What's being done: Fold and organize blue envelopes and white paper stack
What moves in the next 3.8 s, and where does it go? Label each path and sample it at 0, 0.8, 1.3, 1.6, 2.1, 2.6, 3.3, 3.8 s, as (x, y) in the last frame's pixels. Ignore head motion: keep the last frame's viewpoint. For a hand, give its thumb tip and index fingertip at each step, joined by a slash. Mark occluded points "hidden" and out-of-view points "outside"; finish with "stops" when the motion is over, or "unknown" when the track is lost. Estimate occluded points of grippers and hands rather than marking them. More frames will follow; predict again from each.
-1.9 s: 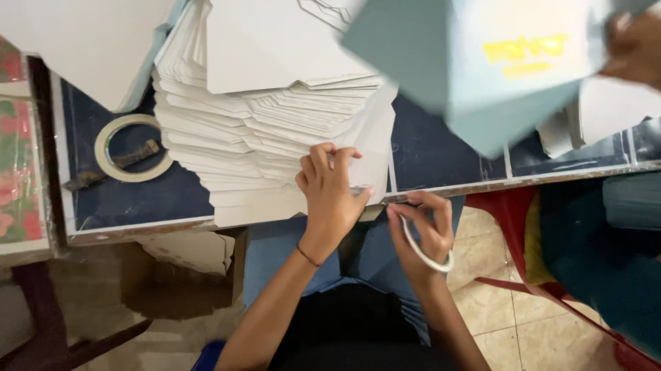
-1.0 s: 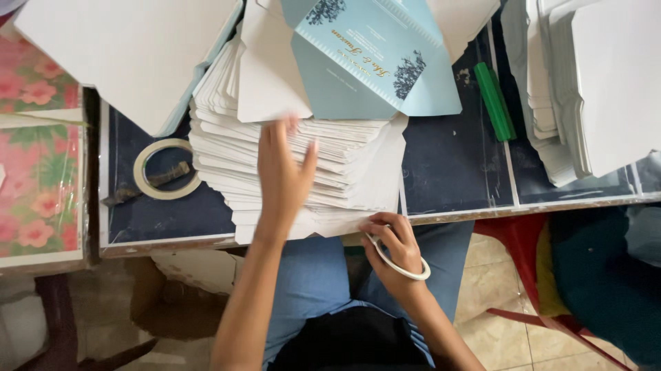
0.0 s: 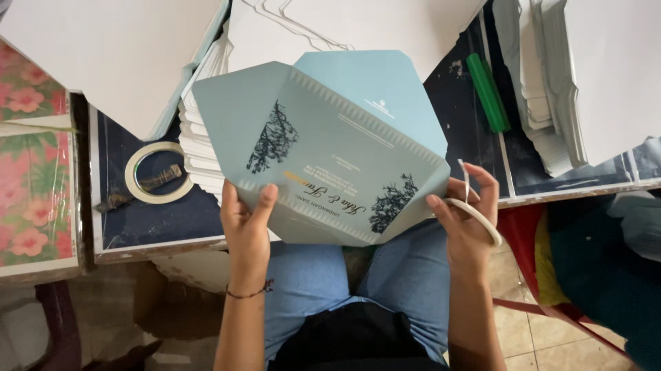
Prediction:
thin white tape roll: (473, 220) (487, 231) (491, 232) (496, 220) (512, 241) (492, 241) (443, 287) (442, 291)
unfolded blue printed envelope: (330, 160) (341, 168) (351, 175) (363, 191) (381, 172) (393, 146) (356, 162) (349, 163)
left hand: (277, 195)/(248, 166) (281, 202)/(263, 181) (279, 193)/(280, 177) (317, 167)/(316, 132) (321, 117)/(332, 112) (297, 125)/(308, 107) (298, 116)/(298, 90) (294, 117)/(294, 96)
right hand: (429, 204)/(467, 172) (443, 209)/(480, 180) (455, 208)/(481, 184) (478, 203)/(496, 178) (481, 218)/(522, 190) (476, 215)/(513, 199) (410, 266)/(450, 244) (408, 268)/(444, 244)

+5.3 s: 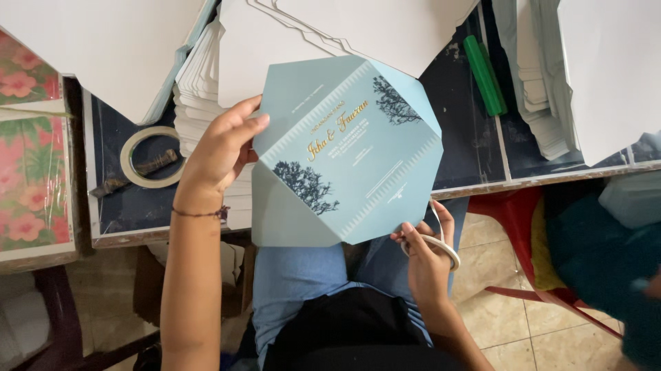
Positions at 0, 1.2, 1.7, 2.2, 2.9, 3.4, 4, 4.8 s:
thin white tape roll: (434, 250) (427, 232) (370, 221) (364, 230) (420, 217) (434, 215) (422, 229) (427, 105)
unfolded blue printed envelope: (346, 147) (166, 314) (198, 287) (198, 287) (198, 287) (198, 287) (198, 287) hidden
stack of white-backed envelope blanks: (222, 93) (222, 93) (222, 93) (222, 93) (222, 93) (222, 93) (222, 93) (287, 103)
left hand: (268, 121)/(279, 102) (115, 330)/(115, 299) (77, 285)/(52, 282) (318, 218)/(290, 167) (338, 216)/(318, 175) (353, 168)/(363, 169) (374, 202)/(366, 165) (248, 51)/(209, 39)
right hand: (408, 233)/(432, 208) (390, 210)/(388, 207) (330, 213)/(331, 212) (325, 214)/(327, 212) (387, 201)/(392, 202) (392, 185)/(398, 184) (389, 202)/(391, 205) (393, 81)/(423, 75)

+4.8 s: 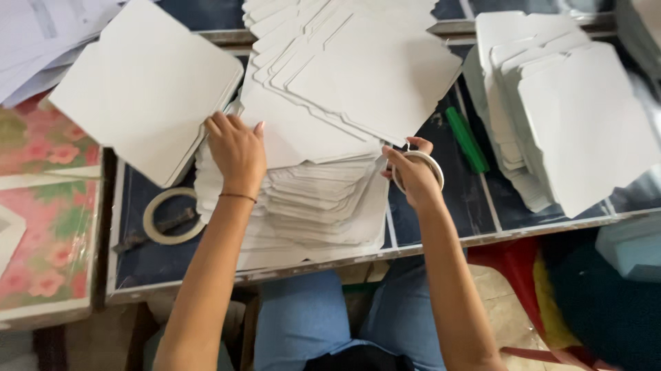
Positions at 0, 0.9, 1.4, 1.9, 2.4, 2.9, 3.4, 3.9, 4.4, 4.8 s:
thin white tape roll: (418, 171) (406, 158) (478, 248) (473, 286) (540, 283) (546, 229) (531, 232) (533, 247) (534, 262) (527, 242)
stack of white-backed envelope blanks: (299, 180) (307, 180) (359, 238) (357, 254) (462, 202) (401, 179) (396, 202) (390, 190) (399, 195) (385, 218)
unfolded blue printed envelope: hidden hidden hidden hidden hidden hidden (399, 109) (359, 120) stops
left hand: (264, 130)/(233, 123) (274, 125)/(232, 122) (300, 243)/(281, 243) (302, 295)/(293, 290) (302, 278)/(280, 268) (298, 214)/(256, 165) (314, 237)/(268, 152) (314, 210)/(288, 173) (321, 208)/(278, 151) (298, 237)/(245, 157)
right hand: (387, 152)/(413, 146) (357, 156)/(406, 131) (417, 239)/(458, 204) (424, 276)/(460, 235) (478, 267)/(522, 234) (478, 231)/(563, 174) (486, 264)/(580, 175) (456, 217)/(549, 139) (471, 252)/(581, 199) (486, 243)/(575, 181)

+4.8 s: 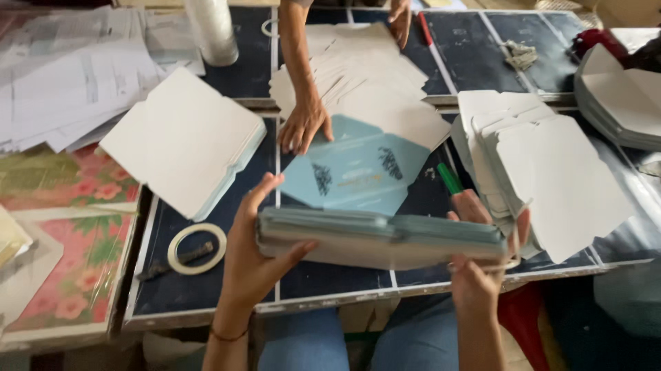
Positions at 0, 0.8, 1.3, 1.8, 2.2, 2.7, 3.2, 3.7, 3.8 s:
thin white tape roll: (496, 264) (427, 177) (417, 215) (582, 112) (555, 125) (376, 116) (513, 143) (486, 242) hidden
stack of white-backed envelope blanks: (380, 239) (391, 283) (389, 283) (388, 272) (390, 268) (381, 222) (362, 193) (380, 221) (380, 224)
unfolded blue printed envelope: (354, 170) (354, 170) (362, 161) (426, 115) (410, 131) (359, 177) (385, 134) hidden hidden
left hand: (312, 247)/(278, 185) (310, 300)/(307, 280) (316, 293)/(309, 275) (311, 289)/(304, 262) (311, 281)/(304, 260) (315, 230)/(295, 213) (317, 199)/(290, 174) (307, 238)/(289, 191) (317, 254)/(305, 201)
right hand: (464, 265)/(527, 215) (386, 183)/(392, 149) (385, 213)/(387, 196) (521, 105)/(552, 66) (495, 130)/(522, 82) (371, 164)/(387, 168) (487, 169)/(467, 115) (427, 252)/(510, 194) (428, 260)/(498, 190)

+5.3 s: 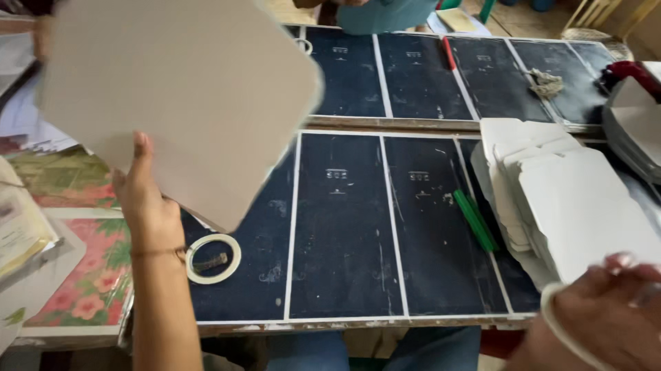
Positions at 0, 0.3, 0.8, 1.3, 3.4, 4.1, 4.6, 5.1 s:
thin white tape roll: (568, 325) (544, 353) (474, 289) (488, 290) hidden hidden (233, 253) (233, 253)
stack of white-backed envelope blanks: (181, 103) (209, 154) (258, 195) stops
left hand: (142, 143)/(128, 143) (182, 163)/(164, 171) (420, 279)/(419, 266) (402, 289)/(401, 298) unknown
right hand: (625, 283)/(633, 268) (491, 335)/(481, 322) (442, 289)/(419, 273) (473, 296)/(478, 246) (560, 223)/(556, 213) unknown

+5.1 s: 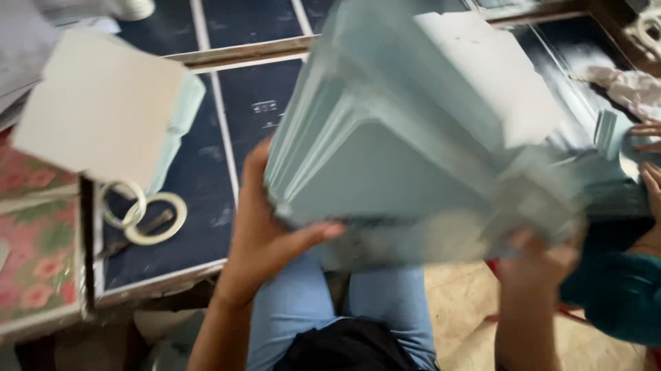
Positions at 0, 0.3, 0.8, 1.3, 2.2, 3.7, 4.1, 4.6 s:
stack of creased blue envelopes: (408, 155) (363, 246) (345, 269) (330, 262) (335, 274) (342, 266) (339, 267) (336, 269)
left hand: (333, 237)/(279, 151) (320, 280)/(298, 249) (338, 267)/(300, 242) (349, 316)/(359, 300) (377, 349)/(363, 350) (370, 331)/(372, 318) (372, 337)/(370, 330) (371, 334)/(378, 324)
right hand: (521, 233)/(571, 196) (432, 296)/(441, 261) (367, 283)/(377, 227) (375, 304)/(362, 278) (368, 274)/(352, 248) (363, 280)/(393, 274) (367, 260)/(362, 245) (373, 306)/(356, 274)

